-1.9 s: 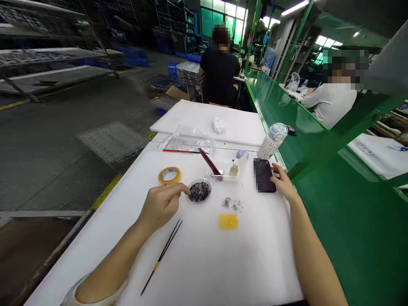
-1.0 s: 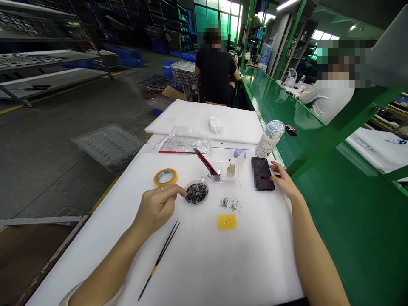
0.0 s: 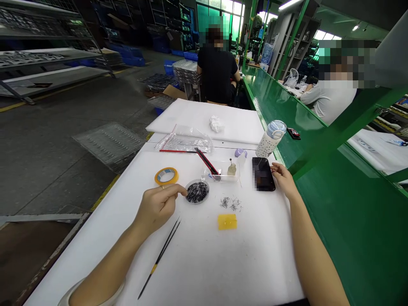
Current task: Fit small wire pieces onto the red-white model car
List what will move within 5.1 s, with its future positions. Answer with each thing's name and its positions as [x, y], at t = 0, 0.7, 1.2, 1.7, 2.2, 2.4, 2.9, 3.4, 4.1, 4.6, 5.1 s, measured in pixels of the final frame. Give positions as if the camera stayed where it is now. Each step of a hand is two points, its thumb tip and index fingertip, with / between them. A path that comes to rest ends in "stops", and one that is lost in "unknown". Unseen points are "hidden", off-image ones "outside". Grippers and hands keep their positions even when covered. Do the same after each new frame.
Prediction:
right hand: [273, 172]/[270, 163] [270, 175]/[270, 163] [272, 173]/[271, 163] [272, 172]/[271, 164] [268, 174]/[270, 163] [272, 172]/[270, 164] [272, 167]/[266, 170] [272, 172]/[270, 163] stops

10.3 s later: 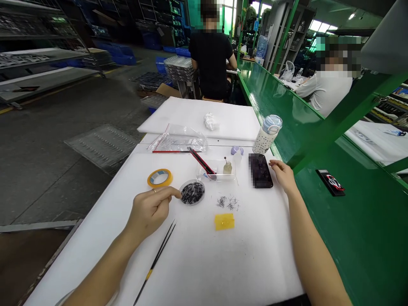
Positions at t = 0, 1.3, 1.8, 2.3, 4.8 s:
red-white model car on black base: [331, 182] [331, 182] [356, 204] [349, 207] [201, 268]
right hand: [273, 165]/[269, 161] [252, 177]/[268, 159] [341, 193]/[338, 189] [347, 210]/[355, 217] [271, 169]/[270, 158]

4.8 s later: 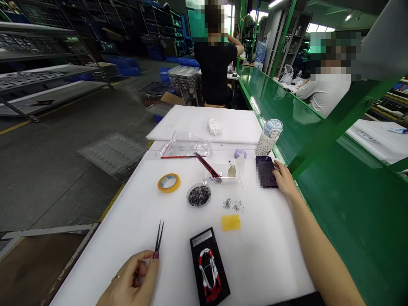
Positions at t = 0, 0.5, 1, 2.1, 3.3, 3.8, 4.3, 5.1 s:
red-white model car on black base: [209, 268] [209, 268] [209, 268] [218, 264] [211, 275] [212, 283] [219, 280] [215, 287]
black tweezers with yellow band: hidden hidden [157, 255] [157, 255] [157, 255] [157, 255] [154, 266] [270, 194]
thin glue applicator pin with black head: [230, 164] [230, 164] [230, 164] [234, 253] [235, 163] stops
right hand: [273, 170]/[272, 160] [273, 171]/[271, 160] [273, 167]/[270, 161] [237, 236]/[243, 255] [234, 169]/[237, 163] [197, 228]/[190, 230] [157, 238]/[164, 242] [249, 200]/[252, 206]

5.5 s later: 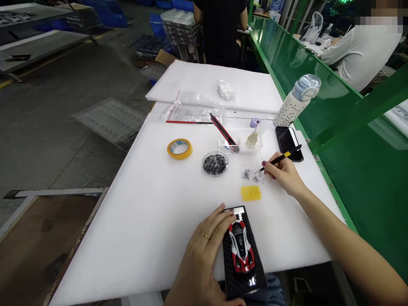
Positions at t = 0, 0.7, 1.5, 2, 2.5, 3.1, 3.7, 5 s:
black tweezers with yellow band: [279, 159] [277, 157] [283, 156] [282, 154] [273, 155] [291, 210] [284, 213] [292, 206]
right hand: [259, 162]/[269, 165] [259, 162]/[267, 164] [264, 160]/[273, 161] [262, 158]/[271, 160] [258, 157]/[265, 160] [259, 205]/[270, 214] [254, 210]/[265, 217] [266, 202]/[277, 212]

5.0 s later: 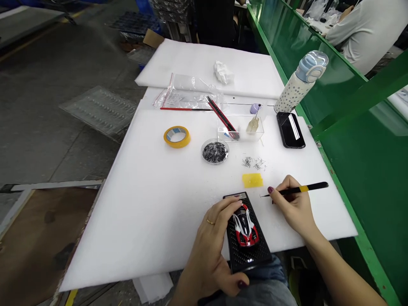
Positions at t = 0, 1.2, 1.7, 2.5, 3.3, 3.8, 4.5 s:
black tweezers with yellow band: [295, 190] [292, 183] [286, 183] [291, 186] [292, 223] stops
left hand: [246, 300]/[240, 204] [251, 285]/[243, 206] [245, 301]/[244, 207] outside/[237, 204] [244, 303]/[234, 200] outside/[234, 202] [257, 305]/[234, 201]
right hand: [269, 187]/[279, 197] [267, 184]/[275, 192] [259, 179]/[269, 185] [266, 182]/[276, 190] [265, 214]/[276, 227] stops

